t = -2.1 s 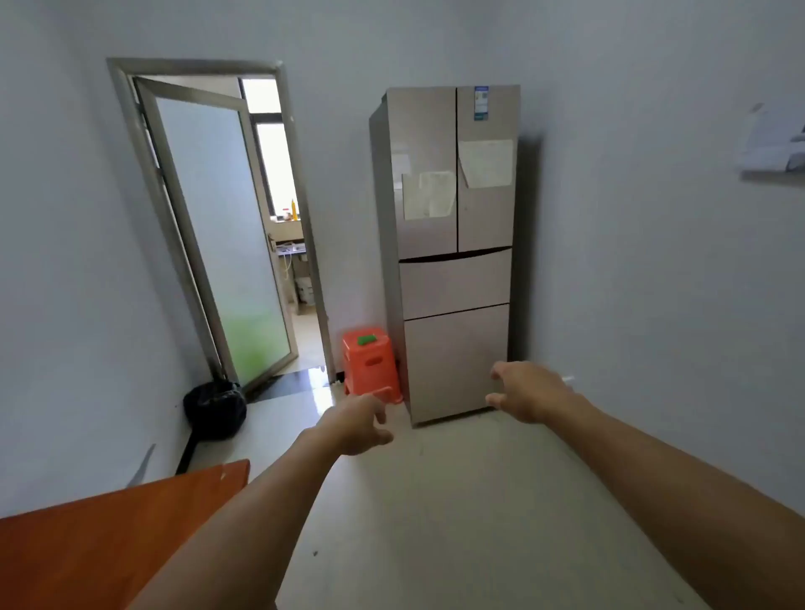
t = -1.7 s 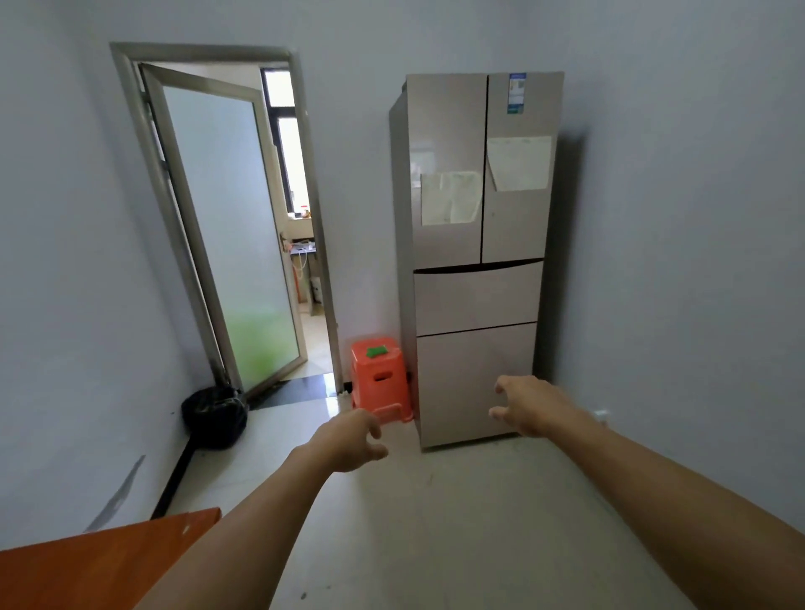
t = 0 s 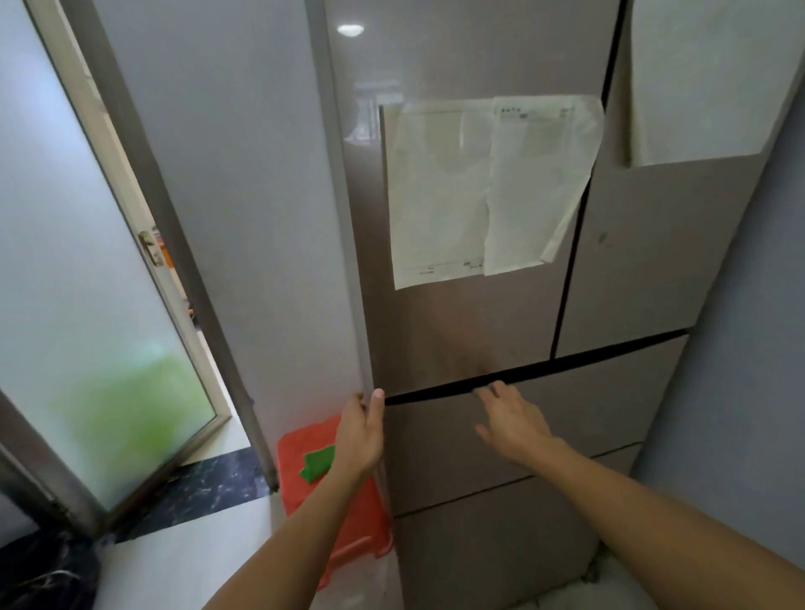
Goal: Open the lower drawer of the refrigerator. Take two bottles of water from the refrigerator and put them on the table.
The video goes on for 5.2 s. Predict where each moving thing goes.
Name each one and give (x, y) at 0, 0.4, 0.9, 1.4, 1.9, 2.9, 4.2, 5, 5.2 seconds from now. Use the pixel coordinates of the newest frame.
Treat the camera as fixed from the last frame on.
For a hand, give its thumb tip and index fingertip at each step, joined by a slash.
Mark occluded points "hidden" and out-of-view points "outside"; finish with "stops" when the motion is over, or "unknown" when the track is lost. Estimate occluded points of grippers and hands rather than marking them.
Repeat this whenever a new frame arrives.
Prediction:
brown refrigerator compartment door: (535, 421) (531, 413) (585, 456) outside outside outside (803, 409) stops
clear plastic refrigerator drawer: hidden hidden (475, 400) (475, 400) (475, 400) (475, 400) (497, 404) (526, 434) (540, 444)
left hand: (379, 391)/(377, 399) (391, 381)/(387, 392) (445, 477)/(453, 536) (653, 569)/(636, 593) outside outside (437, 393)/(450, 385) (466, 461)/(486, 462) (485, 482)/(504, 476)
right hand: (473, 420)/(477, 387) (467, 411)/(472, 388) (568, 469)/(546, 448) outside outside outside (576, 350)/(559, 359) (621, 414)/(610, 417) (641, 426)/(627, 433)

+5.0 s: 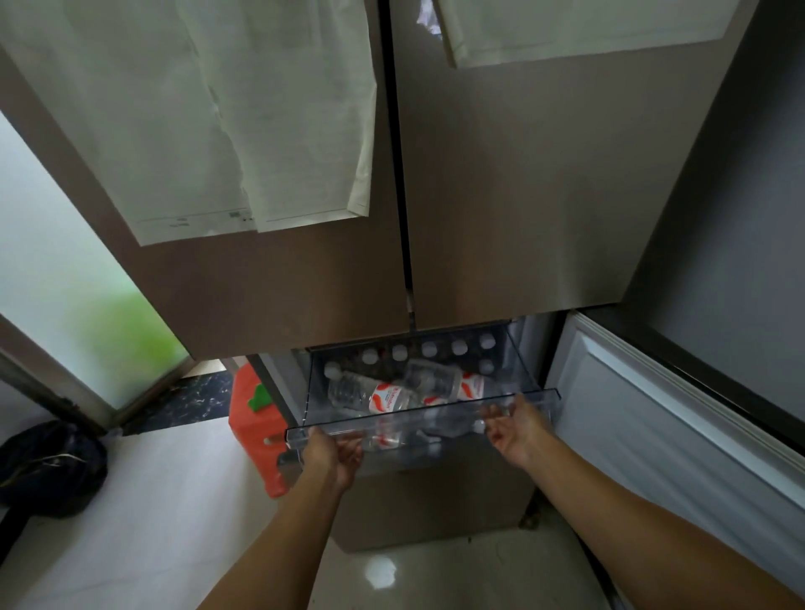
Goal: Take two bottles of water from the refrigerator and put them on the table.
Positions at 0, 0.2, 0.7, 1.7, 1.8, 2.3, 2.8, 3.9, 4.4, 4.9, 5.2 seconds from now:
clear plastic refrigerator drawer: (419, 402) (424, 417) (429, 426) (425, 425) (425, 425) (425, 425) (425, 425) (425, 425) (425, 425) (425, 425) hidden
water bottle with red label: (371, 394) (371, 394) (371, 394) (409, 393) (449, 380) (542, 383) (540, 373) (491, 414) (410, 435) outside hidden
water bottle with red label: (453, 382) (453, 382) (453, 382) (453, 382) (453, 382) (462, 404) (435, 376) (362, 433) (237, 567) hidden hidden
left hand: (317, 430)/(348, 431) (322, 455)/(349, 451) (334, 483)/(360, 478) (332, 450)/(332, 470) (351, 418)/(351, 439) (478, 424)/(483, 399) (453, 401)/(435, 366) (371, 395)/(353, 389) (170, 467)/(128, 499) unknown
right hand: (511, 397)/(501, 399) (524, 415)/(508, 421) (491, 460)/(485, 481) (443, 357)/(445, 366) (483, 344)/(486, 353) (564, 362)/(571, 362) (541, 349)/(545, 350) (475, 384)/(496, 364) (383, 381)/(409, 372) unknown

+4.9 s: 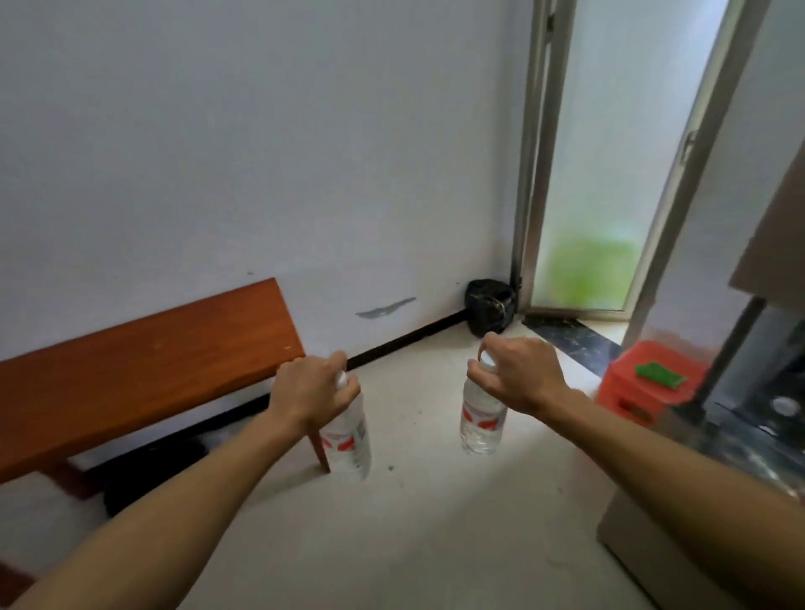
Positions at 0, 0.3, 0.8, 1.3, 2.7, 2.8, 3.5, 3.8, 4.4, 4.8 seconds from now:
water bottle with red label: (483, 410) (294, 425) (120, 407) (8, 395) outside outside outside outside hidden hidden
water bottle with red label: (345, 434) (132, 481) outside outside outside outside outside outside hidden hidden
left hand: (359, 372)/(337, 376) (159, 417)/(135, 432) outside outside outside outside outside (1, 314)/(12, 312) (189, 320)/(198, 320) (319, 359)/(329, 359)
right hand: (468, 359)/(491, 360) (273, 378)/(298, 373) (92, 374)/(117, 370) outside outside outside outside (32, 324)/(49, 313) (202, 346)/(223, 336) (325, 412)/(353, 410)

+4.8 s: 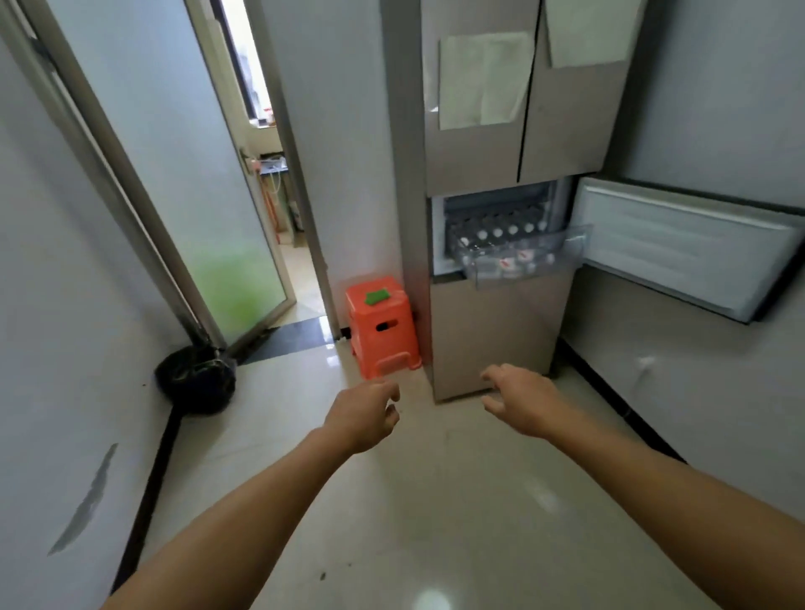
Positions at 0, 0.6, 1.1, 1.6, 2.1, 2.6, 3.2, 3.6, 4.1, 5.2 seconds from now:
water bottle with red label: hidden (514, 257) (514, 257) (511, 259) (517, 250) (556, 229) (549, 224) (547, 224) (535, 183) (423, 473)
water bottle with red label: hidden (501, 268) (501, 268) (501, 268) (501, 268) (491, 266) (502, 241) (490, 232) (501, 195) outside
left hand: (398, 404)/(399, 397) (503, 281)/(503, 280) (506, 230)/(505, 231) (503, 235)/(501, 242) (504, 242)/(499, 247) (517, 263)/(519, 266) (520, 232)/(522, 232) (505, 217)/(499, 216) (492, 180)/(483, 184) outside
right hand: (479, 398)/(480, 375) (556, 272)/(555, 262) (546, 222)/(548, 216) (531, 243)/(532, 242) (532, 234)/(536, 240) (559, 206)/(562, 211) (545, 201)/(556, 203) (541, 209)/(553, 212) (529, 165)/(536, 167) (350, 482)/(337, 461)

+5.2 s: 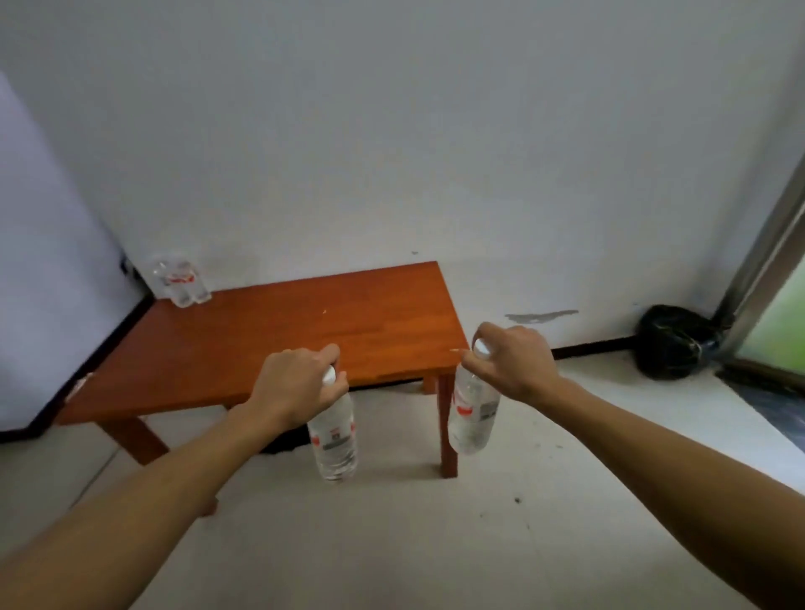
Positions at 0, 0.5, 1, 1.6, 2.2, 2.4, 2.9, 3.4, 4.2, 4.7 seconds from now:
water bottle with red label: (473, 405) (292, 317) (194, 302) (177, 268) (176, 248) (170, 247) (155, 243) (158, 247) hidden hidden
water bottle with red label: (332, 431) (212, 373) (120, 348) (125, 298) (149, 273) (147, 270) (133, 261) (127, 256) hidden hidden
left hand: (349, 368)/(332, 371) (207, 340)/(194, 345) (129, 322)/(119, 324) (134, 285)/(127, 285) (159, 267)/(158, 268) (161, 264)/(163, 264) (154, 251)/(156, 255) (209, 250)/(209, 252) (405, 354)/(408, 353) (700, 521)/(690, 512)
right hand: (458, 347)/(480, 347) (281, 299)/(299, 296) (196, 288)/(211, 285) (192, 264)/(205, 264) (194, 251)/(206, 252) (191, 251)/(204, 251) (181, 247)/(200, 250) (240, 257)/(252, 261) (427, 409)/(448, 421) outside

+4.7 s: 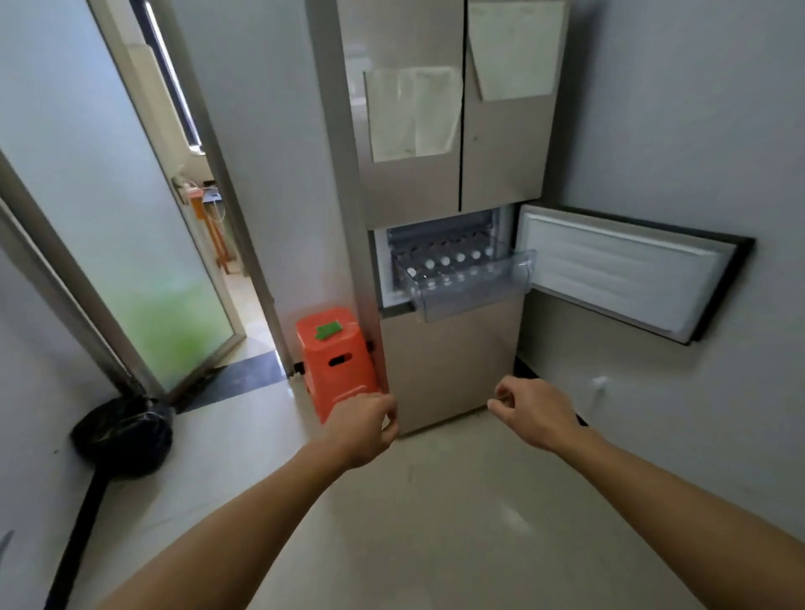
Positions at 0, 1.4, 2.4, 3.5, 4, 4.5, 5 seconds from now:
water bottle with red label: hidden (441, 239) (457, 235) (474, 235) (473, 236) (470, 218) (416, 229)
water bottle with red label: (406, 263) (406, 263) (412, 266) (424, 244) (439, 266) (434, 250) (385, 278)
left hand: (400, 418)/(393, 423) (424, 273)/(420, 277) (422, 262)/(414, 267) (426, 242)/(422, 241) (440, 252)/(433, 252) (430, 234)/(423, 235) (371, 238)/(364, 248)
right hand: (486, 400)/(495, 396) (442, 255)/(448, 258) (468, 241)/(466, 245) (461, 236)/(464, 237) (457, 238)/(459, 238) (456, 221)/(462, 221) (389, 214)/(397, 217)

